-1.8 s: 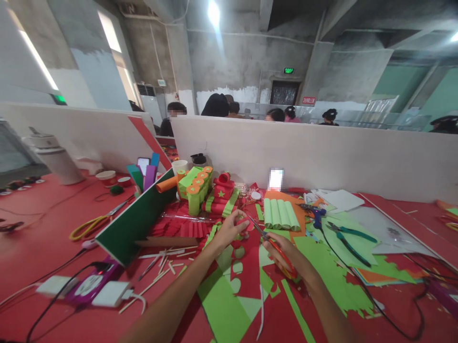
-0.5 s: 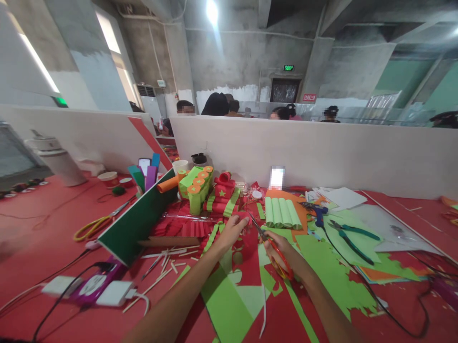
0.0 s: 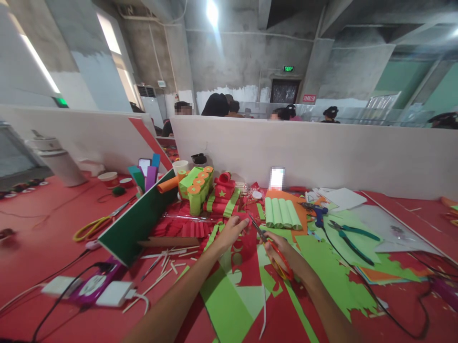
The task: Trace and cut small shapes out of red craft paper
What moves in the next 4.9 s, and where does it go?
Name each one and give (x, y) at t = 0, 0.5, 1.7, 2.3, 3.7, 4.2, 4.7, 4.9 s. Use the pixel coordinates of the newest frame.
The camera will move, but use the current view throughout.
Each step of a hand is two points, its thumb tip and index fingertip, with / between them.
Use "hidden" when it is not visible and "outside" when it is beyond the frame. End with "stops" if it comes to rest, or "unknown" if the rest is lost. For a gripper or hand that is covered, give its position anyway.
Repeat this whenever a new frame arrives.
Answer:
left hand: (249, 219)/(247, 229) (251, 219)/(247, 229) (252, 220)/(247, 229) (252, 222)/(248, 230) (253, 221)/(250, 230) (253, 221)/(249, 230) (255, 225)/(250, 233) (255, 228)/(250, 235)

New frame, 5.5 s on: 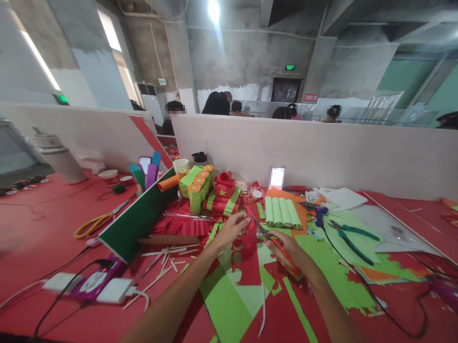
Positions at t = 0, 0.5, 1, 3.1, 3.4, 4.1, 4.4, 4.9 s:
orange-and-yellow-handled scissors: (276, 246) (275, 247) (275, 247) (283, 236) (283, 236) (282, 234) (282, 234) (287, 232)
red paper sheet with round cutouts: (248, 255) (247, 255) (248, 256) (251, 271) (251, 270) (252, 268) stops
left hand: (253, 219)/(247, 226) (253, 221)/(247, 229) (254, 222)/(248, 229) (265, 259)/(261, 259) unknown
right hand: (264, 242)/(262, 242) (265, 243)/(262, 243) (264, 242)/(263, 244) (274, 227)/(275, 232) (274, 228)/(275, 231) (273, 228)/(274, 231) (274, 228)/(275, 229) (279, 226)/(279, 229)

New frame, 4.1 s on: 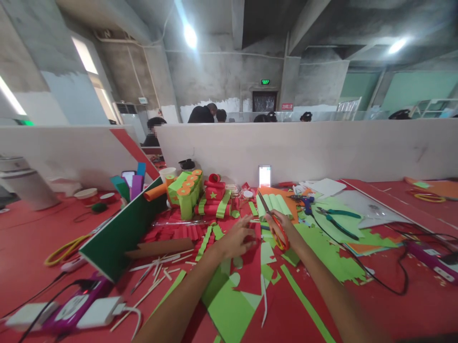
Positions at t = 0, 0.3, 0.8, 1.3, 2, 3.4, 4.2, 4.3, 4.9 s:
orange-and-yellow-handled scissors: (274, 223) (274, 223) (278, 220) (278, 220) (269, 225) (261, 232) stops
red paper sheet with round cutouts: (250, 262) (250, 261) (250, 259) (228, 254) (219, 263) (221, 270) stops
small red paper circle: hidden hidden hidden hidden (245, 223) (240, 207) stops
left hand: (257, 246)/(256, 246) (253, 240)/(251, 240) (253, 235)/(250, 236) (229, 226)/(225, 228) (251, 226)/(244, 230) (243, 208)/(243, 217) stops
right hand: (265, 218)/(266, 222) (265, 218)/(267, 220) (270, 215)/(271, 219) (269, 215)/(272, 220) (259, 227)/(260, 219) (251, 230)/(250, 225) stops

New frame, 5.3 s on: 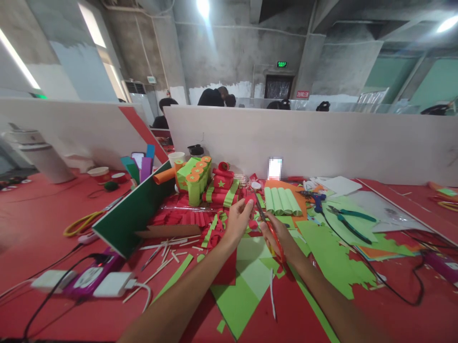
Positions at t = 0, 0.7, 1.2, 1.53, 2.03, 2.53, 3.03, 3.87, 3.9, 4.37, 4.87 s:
right hand: (259, 223)/(257, 222) (257, 225)/(257, 220) (259, 226)/(260, 224) (260, 223)/(260, 224) (260, 227)/(260, 223) (261, 227)/(261, 225) (264, 227)/(263, 227) stops

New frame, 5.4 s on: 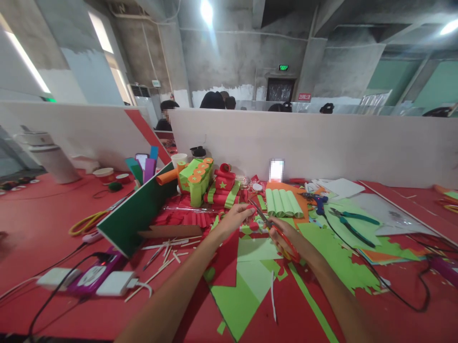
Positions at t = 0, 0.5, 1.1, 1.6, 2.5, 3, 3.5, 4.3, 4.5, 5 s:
orange-and-yellow-handled scissors: (276, 231) (277, 232) (277, 232) (281, 222) (302, 236) (325, 239) stops
small red paper circle: (251, 208) (252, 209) (251, 209) (245, 207) (251, 226) (251, 221) (260, 225) (266, 224) stops
left hand: (257, 210)/(251, 219) (256, 211)/(250, 220) (257, 212)/(247, 221) (250, 208)/(245, 219) (252, 230)/(255, 227) (252, 221)/(250, 221) (264, 223)/(258, 225) (269, 223)/(268, 220) (267, 223)/(269, 217) (266, 229)/(271, 214)
right hand: (267, 229)/(265, 231) (266, 229)/(266, 232) (266, 231)/(267, 232) (273, 229)/(274, 225) (299, 251)/(289, 238) (289, 251)/(289, 246) (271, 232)/(272, 230) (269, 225)/(270, 222) (270, 223)/(269, 219) (271, 221)/(270, 217)

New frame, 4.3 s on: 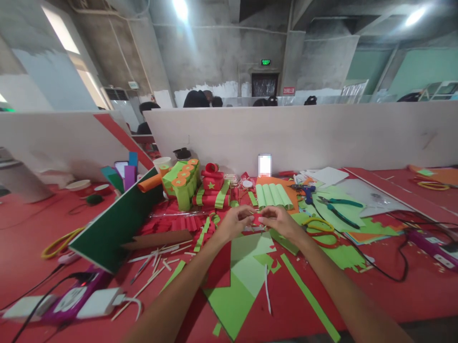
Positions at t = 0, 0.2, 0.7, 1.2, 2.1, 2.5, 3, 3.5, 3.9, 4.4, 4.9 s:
red paper sheet with round cutouts: (221, 259) (221, 259) (221, 259) (221, 259) (221, 259) (221, 259) (223, 254) (233, 248) (222, 286) stops
small red paper circle: (256, 219) (257, 218) (257, 216) (256, 218) (265, 220) (265, 218) (264, 222) (263, 220) (261, 236) (263, 241) (264, 241)
small red paper circle: (256, 221) (257, 220) (255, 218) (255, 221) (257, 245) (258, 251) stops
left hand: (258, 218)/(258, 215) (256, 218)/(259, 212) (257, 225)/(260, 209) (258, 221)/(254, 220) (253, 244)/(251, 245) (233, 218)/(234, 218) (222, 220)/(222, 218) (233, 216)/(229, 214) (238, 242)/(236, 243) (235, 239)/(238, 237) (259, 257)/(258, 248)
right hand: (259, 220)/(260, 218) (260, 218)/(259, 214) (261, 216)/(260, 212) (259, 219)/(258, 215) (265, 216)/(263, 215) (266, 216)/(264, 214) (261, 220)/(263, 219) (261, 218)/(262, 222) (259, 241)/(259, 241) (263, 258)/(264, 246) (265, 256)/(266, 246)

